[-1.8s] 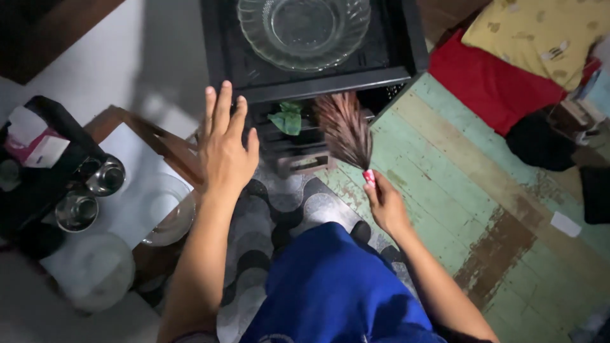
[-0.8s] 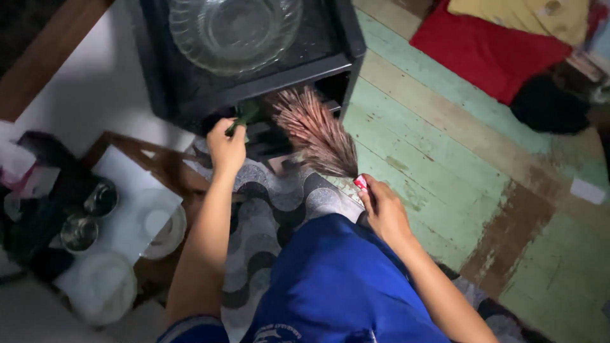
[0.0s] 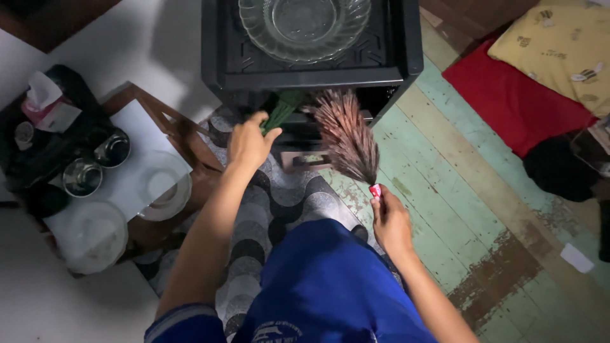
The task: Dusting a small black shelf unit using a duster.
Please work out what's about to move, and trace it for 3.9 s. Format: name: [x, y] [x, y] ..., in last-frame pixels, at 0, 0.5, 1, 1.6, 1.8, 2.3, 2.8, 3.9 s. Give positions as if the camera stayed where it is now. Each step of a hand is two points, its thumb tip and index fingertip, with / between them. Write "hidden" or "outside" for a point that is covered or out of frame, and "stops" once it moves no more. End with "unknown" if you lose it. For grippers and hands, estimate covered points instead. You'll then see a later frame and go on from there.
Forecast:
green leafy sprig: [281, 110] [286, 109] [292, 100] [295, 99] [292, 100] [288, 102] [284, 107] [258, 149]
left hand: [276, 130]/[266, 121] [265, 126]/[267, 122] [282, 120]/[278, 122] [279, 119]/[287, 105] [281, 119]/[283, 120] [276, 126]/[280, 124] [272, 128]/[274, 125] [260, 144]/[254, 146]

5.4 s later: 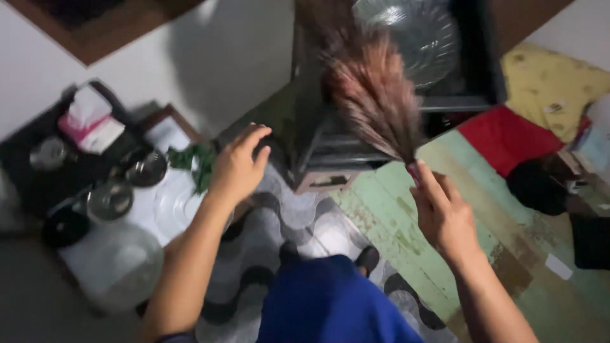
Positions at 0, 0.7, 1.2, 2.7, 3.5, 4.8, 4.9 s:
brown feather duster: [372, 93] [403, 71] [444, 67] [361, 46] [474, 78] [395, 136] [367, 134]
left hand: [266, 148]/[270, 129] [360, 138]/[361, 105] [369, 133]/[357, 89] [328, 138]/[318, 94] [364, 152]/[352, 110] [375, 204]/[355, 169] [369, 204]/[350, 169]
right hand: [414, 189]/[419, 163] [438, 161]/[438, 133] [457, 164]/[464, 134] [388, 141]/[388, 109] [461, 178]/[471, 145] [404, 195]/[409, 169] [380, 189]/[384, 163]

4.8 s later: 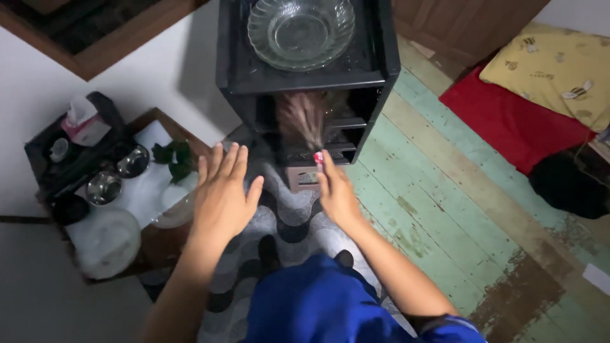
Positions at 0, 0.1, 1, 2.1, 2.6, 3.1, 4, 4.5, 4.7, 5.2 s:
brown feather duster: [303, 118] [274, 118] [300, 111] [293, 155] [319, 155] [323, 163] [412, 74] [377, 160] [403, 69] [370, 174]
left hand: [261, 179]/[242, 148] [257, 179]/[241, 148] [245, 158]/[242, 129] [226, 173]/[221, 145] [223, 179]/[217, 153] [256, 167]/[256, 139] [351, 130]/[358, 87] [344, 131]/[351, 87] [339, 130]/[349, 85] [333, 136]/[346, 92]
right hand: [320, 175]/[323, 149] [294, 170]/[296, 145] [303, 164]/[312, 137] [301, 191]/[307, 181] [332, 198]/[339, 184] [332, 207]/[341, 199] [402, 165]/[412, 139] [382, 188]/[383, 179] [397, 148]/[404, 125] [371, 195]/[372, 195]

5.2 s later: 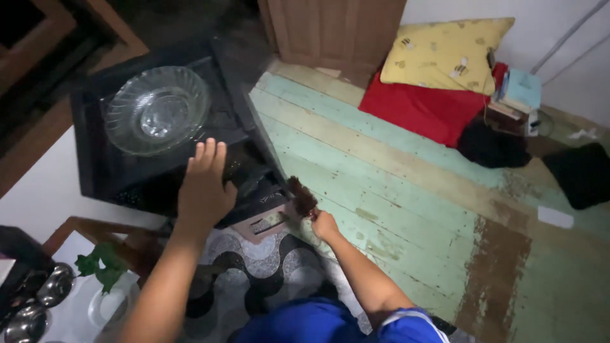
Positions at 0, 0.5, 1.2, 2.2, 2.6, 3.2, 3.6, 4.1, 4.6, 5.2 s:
brown feather duster: [303, 197] [259, 65] [168, 92] [94, 140] [147, 126] [145, 148] [105, 147] [86, 157] [130, 138] [43, 173]
left hand: [228, 186]/[221, 143] [222, 198]/[214, 159] [130, 221]/[102, 193] [122, 218]/[104, 188] [119, 189]/[105, 167] [129, 175]/[126, 156] [120, 231]/[94, 205] [121, 228]/[99, 202] [114, 234]/[99, 202] [113, 265]/[129, 250]
right hand: [311, 218]/[312, 216] [296, 150]/[293, 125] [227, 171]/[218, 144] [160, 206]/[147, 180] [206, 204]/[205, 175] [210, 224]/[203, 195] [164, 211]/[157, 184] [170, 242]/[165, 204] [192, 231]/[183, 194] [131, 259]/[133, 251]

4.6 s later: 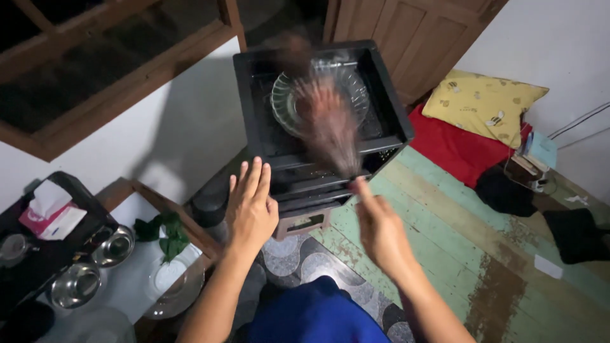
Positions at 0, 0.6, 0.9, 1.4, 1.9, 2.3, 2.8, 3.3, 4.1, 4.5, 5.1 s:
brown feather duster: [325, 116] [247, 128] [221, 126] [257, 220] [232, 103] [259, 217] [238, 126] [252, 175] [314, 100] [336, 127] [343, 124]
left hand: [265, 198]/[268, 166] [296, 225]/[299, 216] [268, 208]/[260, 203] [274, 238]/[272, 240] [246, 182]/[238, 162] [266, 236]/[266, 235] [244, 177]/[241, 169] [253, 205]/[253, 201] [303, 197]/[307, 181] [285, 176]/[280, 155] [281, 180]/[283, 161]
right hand: [359, 211]/[358, 177] [305, 224]/[303, 217] [286, 221]/[287, 192] [306, 200]/[296, 163] [308, 202]/[297, 163] [307, 199]/[295, 163] [305, 196]/[295, 160] [301, 202]/[294, 160] [326, 195]/[326, 180] [386, 198]/[385, 180] [378, 203]/[377, 176]

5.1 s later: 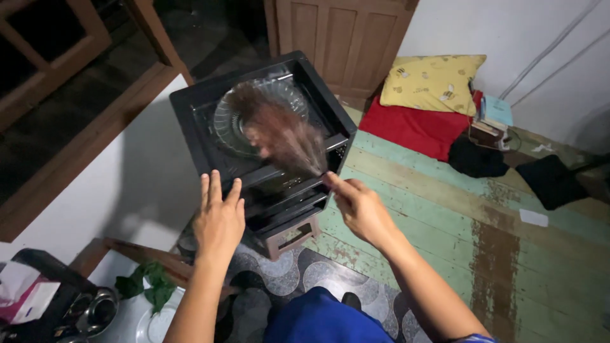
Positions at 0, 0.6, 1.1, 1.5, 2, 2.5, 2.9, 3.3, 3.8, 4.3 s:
brown feather duster: [282, 133] [297, 107] [274, 108] [216, 135] [231, 136] [256, 113] [313, 96] [249, 131] [212, 147] [233, 139]
right hand: [335, 200]/[328, 175] [336, 177]/[330, 153] [321, 170]/[313, 147] [286, 190]/[273, 169] [298, 199]/[285, 172] [307, 184]/[300, 156] [337, 168]/[336, 142] [310, 190]/[300, 166] [285, 206]/[273, 180] [299, 204]/[290, 178]

